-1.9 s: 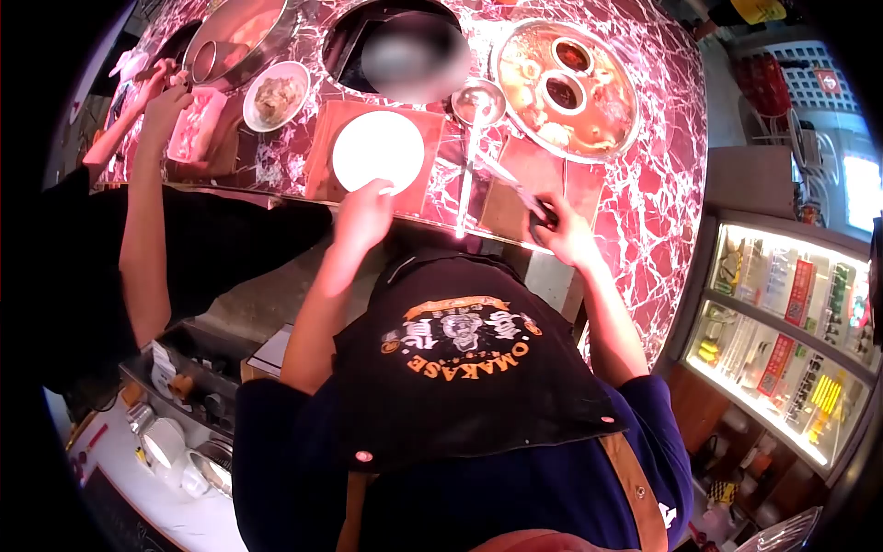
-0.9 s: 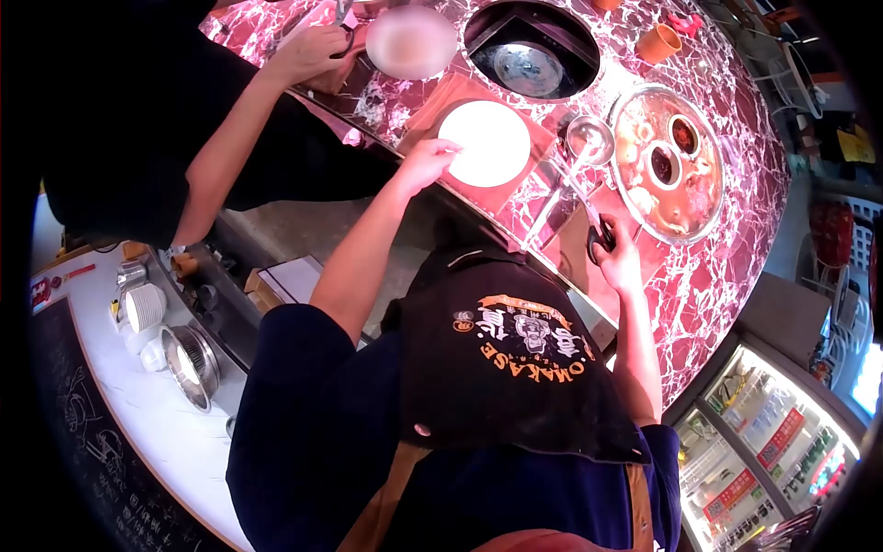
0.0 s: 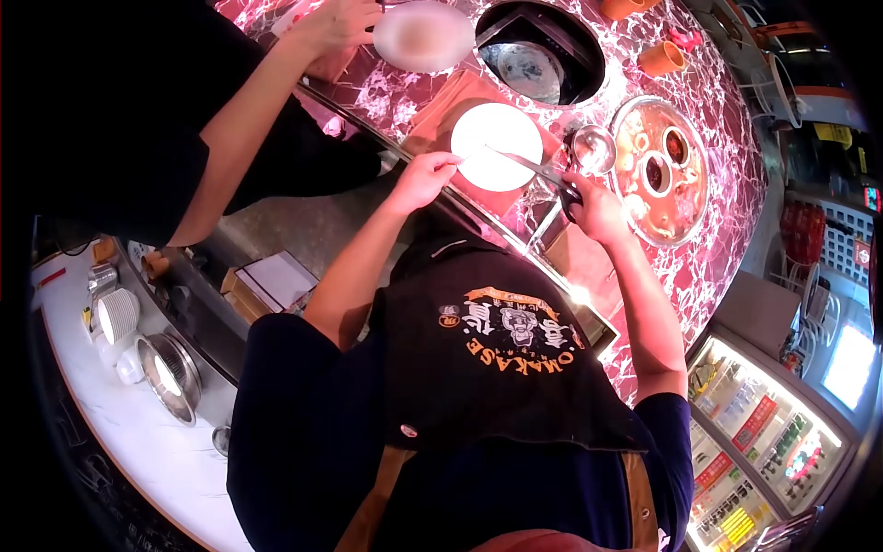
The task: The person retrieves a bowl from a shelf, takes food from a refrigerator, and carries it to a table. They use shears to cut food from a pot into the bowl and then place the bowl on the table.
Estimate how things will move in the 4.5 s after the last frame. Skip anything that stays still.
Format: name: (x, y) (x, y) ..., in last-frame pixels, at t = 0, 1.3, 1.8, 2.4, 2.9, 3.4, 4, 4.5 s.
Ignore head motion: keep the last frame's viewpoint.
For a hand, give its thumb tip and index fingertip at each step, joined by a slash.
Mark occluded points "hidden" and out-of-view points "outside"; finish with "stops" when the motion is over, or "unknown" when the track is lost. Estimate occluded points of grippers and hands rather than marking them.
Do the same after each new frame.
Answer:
black-handled kitchen shears: (549, 179) (560, 185) (657, 278) (691, 246) (635, 193) (533, 154) (587, 152) (610, 157)
small two-pronged metal fork: (472, 155) (439, 154) (627, 161) (634, 158) (557, 151) (467, 162) (446, 149) (501, 135)
pale food chunk: hidden hidden hidden (649, 169) (577, 135) (493, 142) (487, 129) hidden
left hand: (453, 169)/(460, 164) (422, 158)/(426, 159) (612, 151)/(611, 148) (622, 156)/(624, 155) (538, 168)/(540, 163) (454, 176)/(457, 171) (430, 163)/(430, 157) (486, 150)/(486, 144)
right hand: (577, 209)/(575, 178) (579, 223)/(576, 198) (634, 301)/(644, 285) (662, 261)/(675, 246) (615, 215)/(626, 187) (557, 203)/(561, 168) (605, 188)/(602, 156) (599, 177)/(597, 170)

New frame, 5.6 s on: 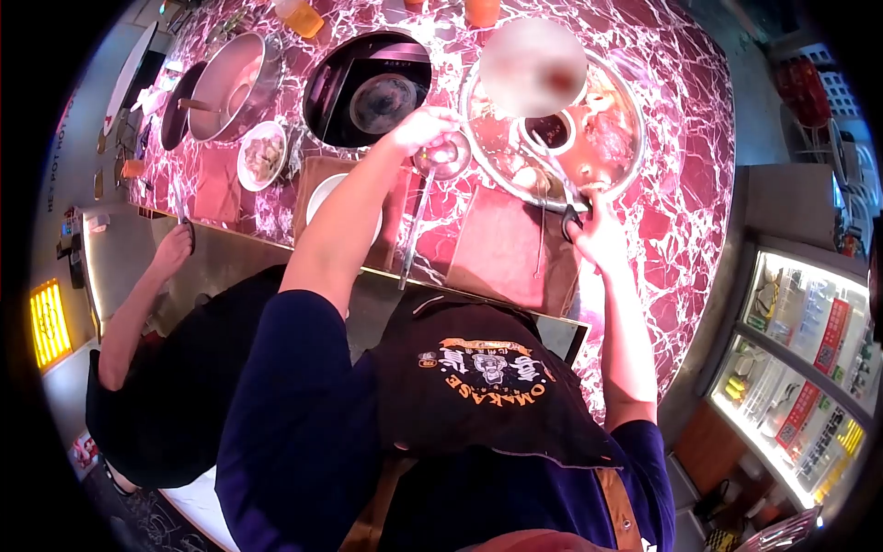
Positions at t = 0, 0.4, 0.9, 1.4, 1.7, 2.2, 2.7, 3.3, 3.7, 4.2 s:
white bowl: (339, 210) (339, 210) (339, 210) (339, 210) (336, 218) (261, 172) (215, 102) (216, 88) stops
black-handled kitchen shears: (568, 200) (430, 212) (338, 258) (465, 255) (517, 241) (501, 245) stops
small two-pronged metal fork: (476, 119) (391, 188) (316, 254) (289, 239) (302, 222) (232, 199) (242, 272) (179, 155) hidden hidden
pale food chunk: hidden (400, 154) (320, 232) hidden hidden hidden hidden hidden hidden hidden
left hand: (456, 127)/(463, 125) (382, 213)/(387, 206) (314, 272)/(316, 265) (308, 266)/(310, 257) (318, 243)/(318, 233) (241, 215)/(246, 201) (239, 296)/(245, 287) (177, 174)/(181, 166) (194, 128)/(199, 121) (199, 129)/(204, 126)
right hand: (573, 223)/(588, 195) (459, 221)/(459, 176) (383, 273)/(384, 239) (484, 276)/(490, 251) (519, 245)/(528, 231) (283, 177)/(289, 168) (219, 94)/(226, 94) (223, 72)/(225, 70) (224, 76)/(228, 63) (220, 83)/(226, 65)

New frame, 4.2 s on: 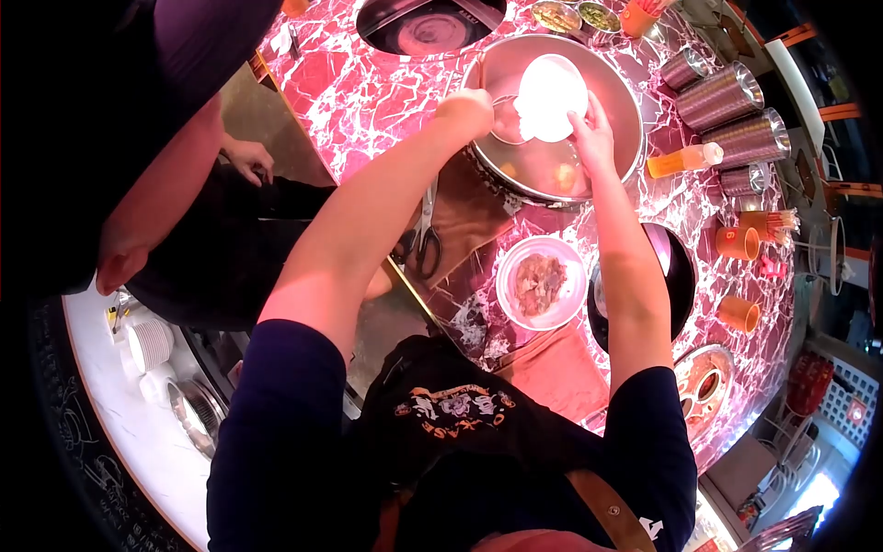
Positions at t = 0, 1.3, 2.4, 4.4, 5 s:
white bowl: (552, 98) (578, 380) (570, 392) stops
small two-pronged metal fork: hidden (414, 340) (315, 374) (183, 344) hidden
left hand: (478, 114)/(481, 112) (390, 363)/(397, 357) (318, 386)/(321, 386) (189, 365)/(191, 364) (144, 386)/(138, 398)
right hand: (567, 113)/(585, 93) (594, 415)/(588, 396) (381, 370)/(386, 362) (214, 91)/(215, 85) (248, 303)/(256, 300)

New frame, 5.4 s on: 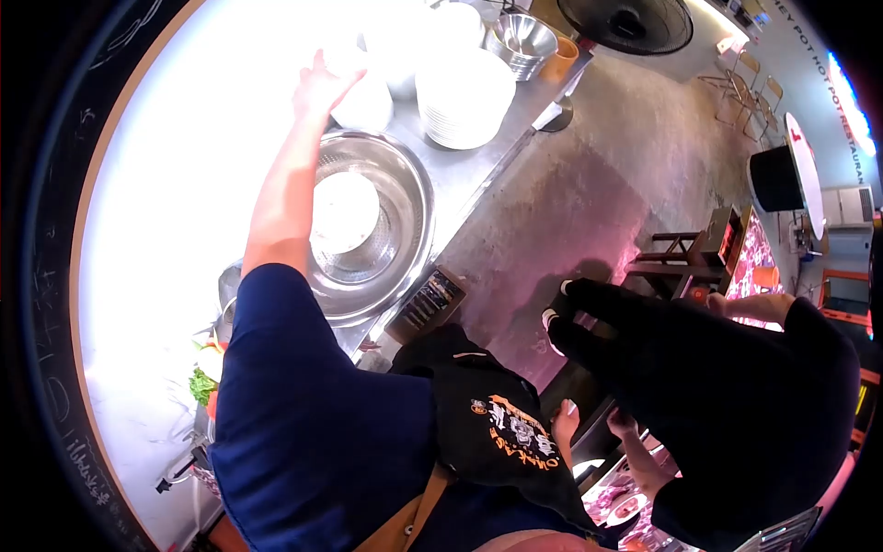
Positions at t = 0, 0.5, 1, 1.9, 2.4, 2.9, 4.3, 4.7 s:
small two-pronged metal fork: hidden hidden (582, 434) (557, 520) (546, 548) stops
clear plastic container: hidden (330, 58) (547, 459) (542, 543) outside stops
clear plastic container: hidden hidden (545, 442) (538, 535) (522, 548) stops
left hand: (366, 77)/(318, 51) (352, 47)/(323, 45) (545, 450)/(558, 432) (553, 541)/(545, 537) outside/(527, 548) stops
right hand: (566, 399)/(563, 403) (544, 429)/(542, 431) (507, 527)/(506, 523) outside outside outside outside outside

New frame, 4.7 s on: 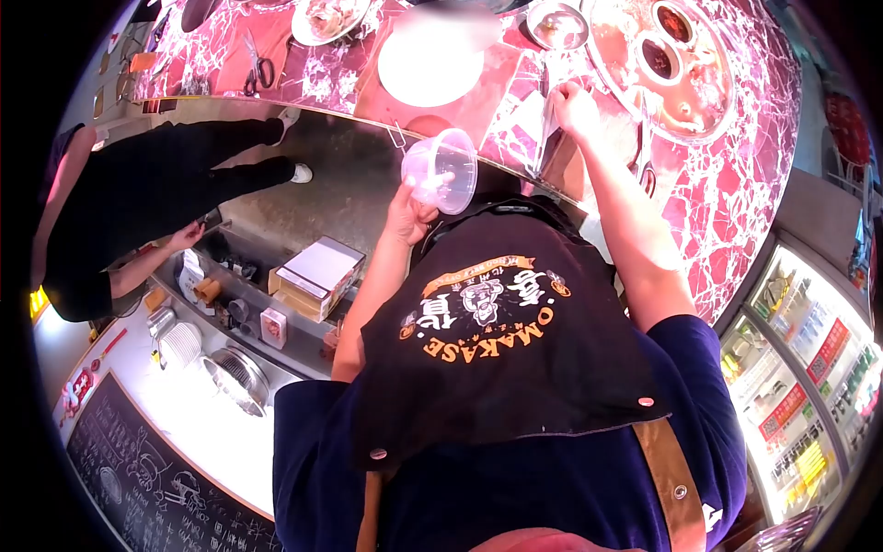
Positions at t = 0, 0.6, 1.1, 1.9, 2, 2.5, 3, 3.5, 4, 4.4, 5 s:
small two-pronged metal fork: (399, 139) (397, 137) hidden hidden hidden hidden (290, 101) (510, 109) (494, 92) (472, 101) (441, 118)
clear plastic container: (440, 171) (435, 169) (421, 166) (351, 145) (340, 137) (311, 93) (326, 76) stops
clear plastic container: (444, 170) (438, 167) (427, 165) (361, 141) (350, 134) (319, 92) (507, 84) (620, 141) stops
steel ladle: (550, 76) (549, 76) (547, 71) (547, 71) (547, 71) (547, 71) (547, 71) (547, 71) (548, 91) (528, 72) (520, 70)
folded white napkin: (530, 115) (530, 115) (530, 115) (530, 115) (530, 115) (530, 115) (530, 115) (530, 115) (530, 115) (482, 133) (465, 129)
left hand: (407, 175)/(435, 164) (395, 169)/(430, 159) (381, 157)/(412, 154) (321, 129)/(353, 119) (315, 125)/(345, 116) (284, 100)/(300, 95) (286, 109)/(294, 106) (511, 124)/(499, 115) (492, 130)/(484, 132) (462, 128)/(451, 127) (430, 139)/(425, 139)
right hand: (553, 91)/(557, 94) (550, 100)/(559, 96) (455, 161)/(466, 164) (393, 145)/(407, 150) (379, 136)/(393, 141) (342, 96)/(350, 96) (512, 112)/(516, 111) (582, 179)/(574, 177) (541, 120)/(548, 122) (509, 101)/(512, 104) (501, 91)/(506, 97)

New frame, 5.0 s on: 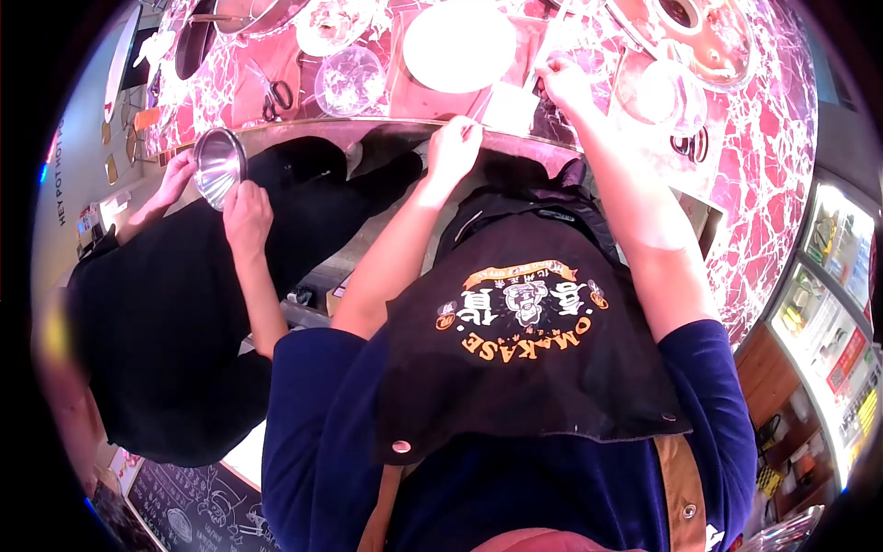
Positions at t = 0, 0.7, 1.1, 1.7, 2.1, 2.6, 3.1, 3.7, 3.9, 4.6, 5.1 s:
black-handled kitchen shears: (688, 138) (689, 135) (699, 135) (705, 122) (711, 140) stops
small two-pronged metal fork: (484, 102) (513, 154) (590, 125) (597, 122) (529, 121) (464, 111) (482, 111) (503, 155) (542, 161) (558, 155) (556, 156)
left hand: (478, 126)/(472, 127) (494, 182)/(497, 172) (592, 144)/(594, 137) (592, 147)/(593, 139) (530, 142)/(531, 139) (479, 127)/(473, 122) (495, 128)/(482, 130) (506, 177)/(499, 174) (529, 183)/(526, 177) (553, 167)/(553, 158) (552, 165)/(551, 156)
right hand: (536, 66)/(541, 72) (690, 160)/(700, 156) (703, 157)/(710, 148) (705, 143)/(705, 137) (703, 161)/(709, 156) stops

